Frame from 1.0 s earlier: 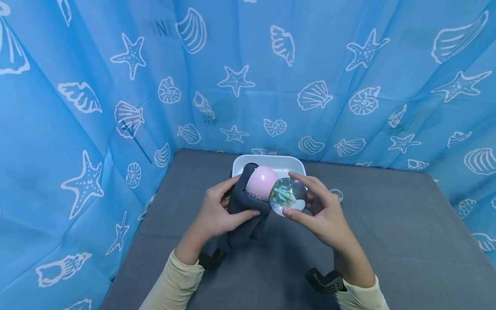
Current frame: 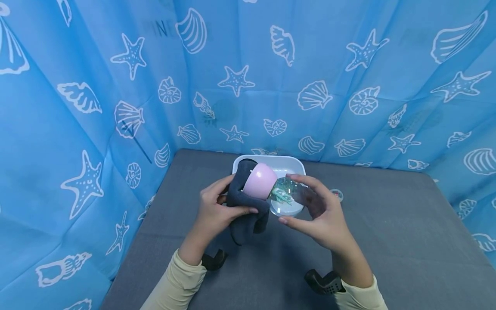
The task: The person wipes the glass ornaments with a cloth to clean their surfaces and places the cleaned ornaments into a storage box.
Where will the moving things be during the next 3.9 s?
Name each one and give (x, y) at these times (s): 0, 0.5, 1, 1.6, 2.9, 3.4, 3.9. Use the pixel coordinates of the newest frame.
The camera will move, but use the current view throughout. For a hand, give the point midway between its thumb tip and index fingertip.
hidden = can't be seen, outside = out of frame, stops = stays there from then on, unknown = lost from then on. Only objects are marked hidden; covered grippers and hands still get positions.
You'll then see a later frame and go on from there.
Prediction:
dark gray cloth: (246, 203) (245, 203) (246, 201) (231, 189) stops
large snow globe with pink base: (274, 189) (274, 188) (282, 184) (303, 173) (288, 176) stops
left hand: (254, 194) (253, 191) (253, 191) (236, 183) stops
right hand: (292, 199) (289, 203) (299, 195) (317, 177) (294, 167) stops

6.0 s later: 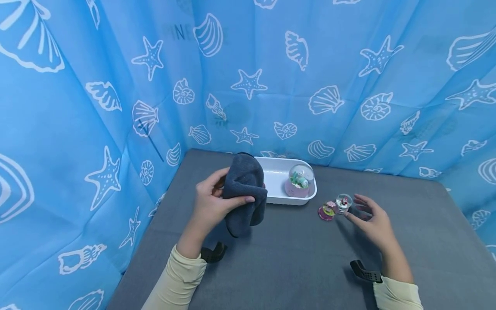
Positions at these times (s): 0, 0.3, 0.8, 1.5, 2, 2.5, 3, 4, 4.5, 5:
dark gray cloth: (245, 193) (246, 193) (246, 194) (247, 195) (246, 195) (246, 195) (246, 195) (251, 198) (251, 200) (251, 202)
small Christmas snow globe with white base: (343, 203) (343, 203) (343, 203) (343, 204) (345, 205) (354, 201) (351, 190) (297, 186) (272, 192) (271, 192)
right hand: (354, 204) (351, 207) (349, 208) (346, 208) (350, 207) (356, 203) (356, 193) (308, 190) (283, 197) (284, 196)

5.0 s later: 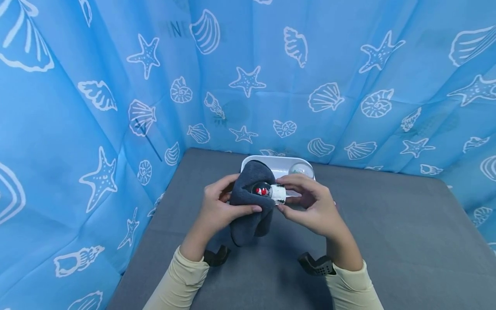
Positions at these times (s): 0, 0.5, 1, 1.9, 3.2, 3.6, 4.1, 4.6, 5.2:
dark gray cloth: (250, 201) (252, 203) (254, 205) (255, 209) stops

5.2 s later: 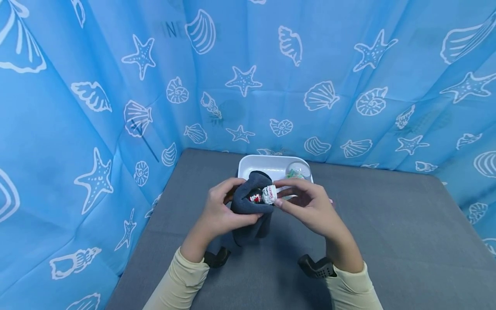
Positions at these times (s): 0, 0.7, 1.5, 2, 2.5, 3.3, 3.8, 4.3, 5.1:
small Christmas snow globe with white base: (263, 196) (264, 198) (263, 196) (264, 198) (266, 199) (268, 196) (296, 193) (293, 196) (291, 195)
right hand: (281, 195) (283, 201) (280, 199) (280, 195) (283, 194) (284, 195) (301, 180) (294, 182) (291, 193)

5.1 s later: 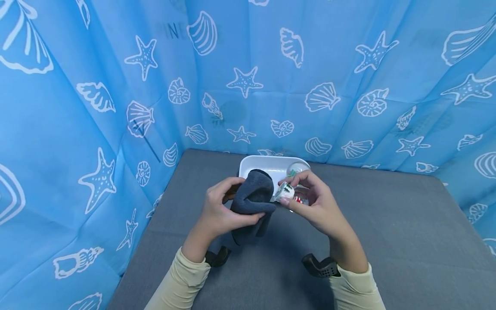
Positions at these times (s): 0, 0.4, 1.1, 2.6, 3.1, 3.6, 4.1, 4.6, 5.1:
small Christmas snow globe with white base: (291, 196) (288, 197) (277, 202) (268, 205) (265, 201) stops
right hand: (292, 194) (288, 197) (286, 200) (283, 211) (280, 206) (278, 202) (276, 197) (279, 194) (281, 193)

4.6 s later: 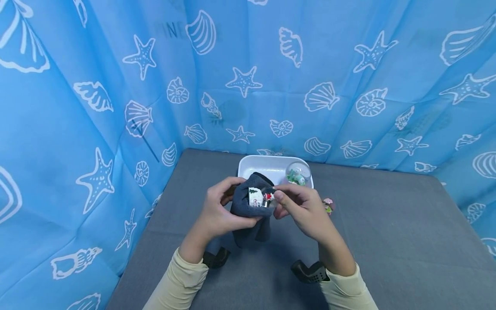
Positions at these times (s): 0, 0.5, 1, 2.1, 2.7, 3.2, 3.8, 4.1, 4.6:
dark gray cloth: (250, 210) (249, 209) (250, 210) (248, 205) (238, 198) (236, 198) (232, 196) stops
small Christmas snow globe with white base: (263, 198) (262, 197) (264, 197) (277, 186) (282, 177) (278, 179) (262, 170) (261, 169) (258, 167)
left hand: (258, 201) (256, 200) (256, 200) (254, 197) (243, 191) (241, 190) (237, 188) stops
right hand: (278, 194) (280, 193) (278, 202) (291, 187) (293, 180) (284, 178) (266, 167) (264, 166) (260, 162)

